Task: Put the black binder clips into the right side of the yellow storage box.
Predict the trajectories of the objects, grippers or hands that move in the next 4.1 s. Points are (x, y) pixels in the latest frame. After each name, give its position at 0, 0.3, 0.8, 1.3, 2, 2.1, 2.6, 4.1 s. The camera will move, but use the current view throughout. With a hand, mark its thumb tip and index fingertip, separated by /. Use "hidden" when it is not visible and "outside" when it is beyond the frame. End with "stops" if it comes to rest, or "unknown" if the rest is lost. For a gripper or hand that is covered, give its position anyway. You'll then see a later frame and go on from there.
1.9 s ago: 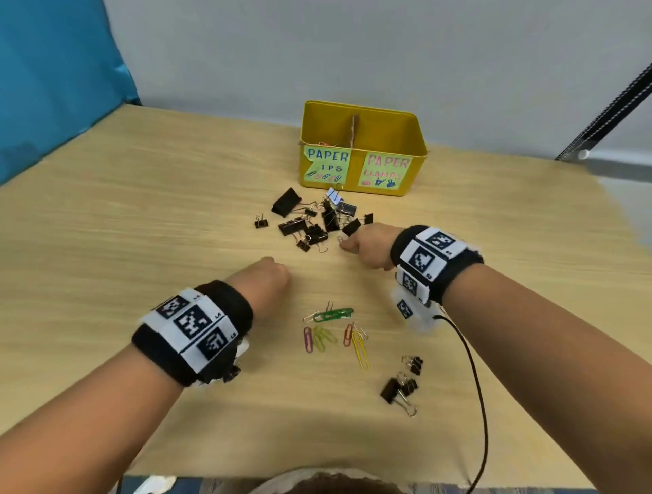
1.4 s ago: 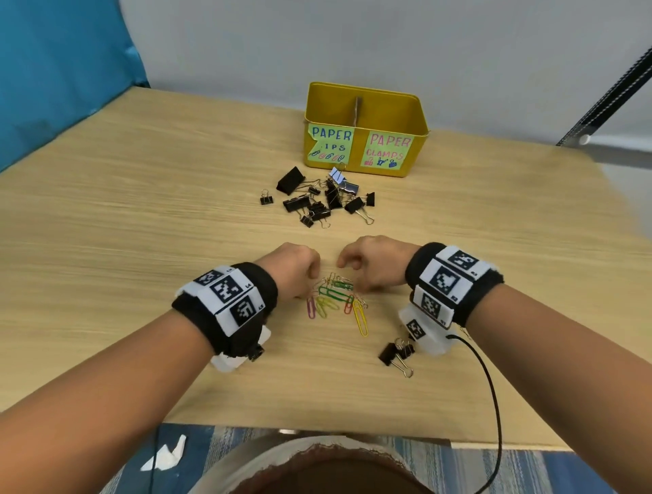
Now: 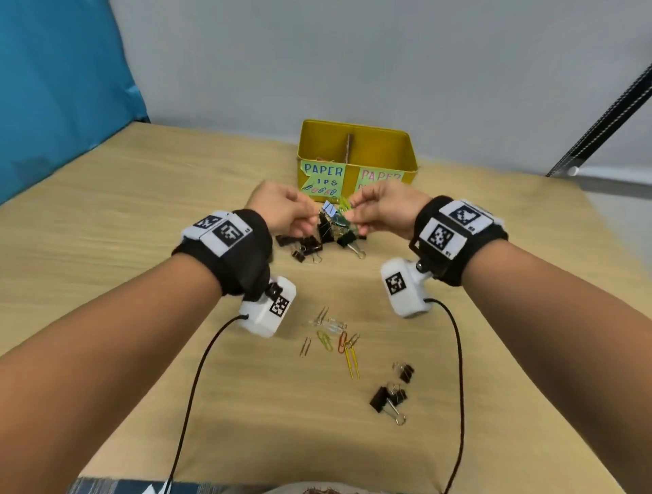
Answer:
green paper clips: (343, 212) (333, 129) hidden hidden hidden hidden hidden hidden
yellow paper clip: (351, 361) (351, 361) (351, 361) (337, 343) (366, 329) (366, 317) hidden hidden
left hand: (314, 210)/(316, 214) (317, 131)/(324, 127) (317, 301)/(324, 282) (318, 337)/(323, 322) (298, 308)/(314, 309) (304, 302)/(315, 311) (305, 337)/(305, 331) (328, 317)/(332, 317)
right hand: (347, 221)/(348, 212) (331, 136)/(332, 130) (353, 289)/(365, 284) (344, 349)/(343, 330) (352, 320)/(337, 309) (358, 306)/(344, 313) (332, 307)/(333, 320) (357, 295)/(365, 298)

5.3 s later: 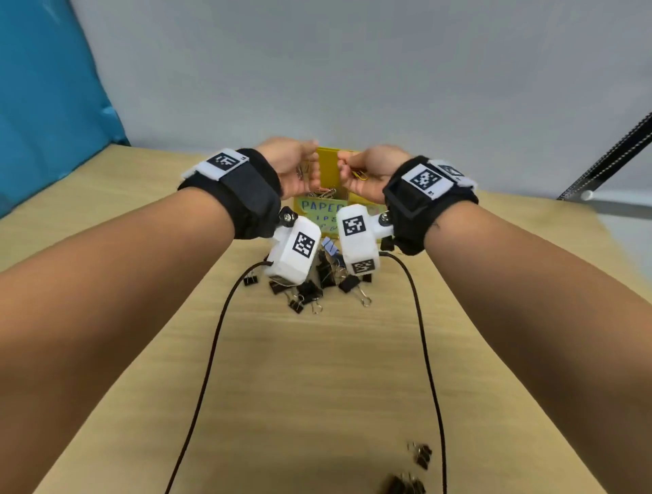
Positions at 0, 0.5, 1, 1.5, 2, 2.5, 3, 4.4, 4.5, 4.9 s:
black binder clip: (395, 486) (395, 486) (398, 487) (365, 406) (361, 328) (358, 251) (354, 178) hidden hidden hidden
small black binder clip: (422, 455) (422, 455) (425, 463) (400, 384) (380, 326) (365, 280) (405, 166) hidden hidden hidden
bunch of black binder clips: (316, 283) (316, 283) (316, 283) (316, 283) (319, 278) (316, 284) (327, 282) (320, 290) (322, 289) (335, 272)
left hand: (316, 143)/(324, 162) (342, 158)/(336, 168) outside/(404, 449) (364, 412)/(365, 390) (325, 305)/(291, 262) (299, 290)/(296, 279) (356, 159)/(356, 161) (308, 298)/(321, 270) (309, 301)/(324, 272) (319, 275)/(329, 263)
right hand: (348, 165)/(339, 160) (334, 176)/(326, 171) outside/(397, 446) (386, 431)/(386, 415) (345, 274)/(372, 256) (354, 285)/(359, 279) (401, 145)/(404, 150) (328, 297)/(325, 287) (333, 291)/(325, 285) (345, 276)/(336, 268)

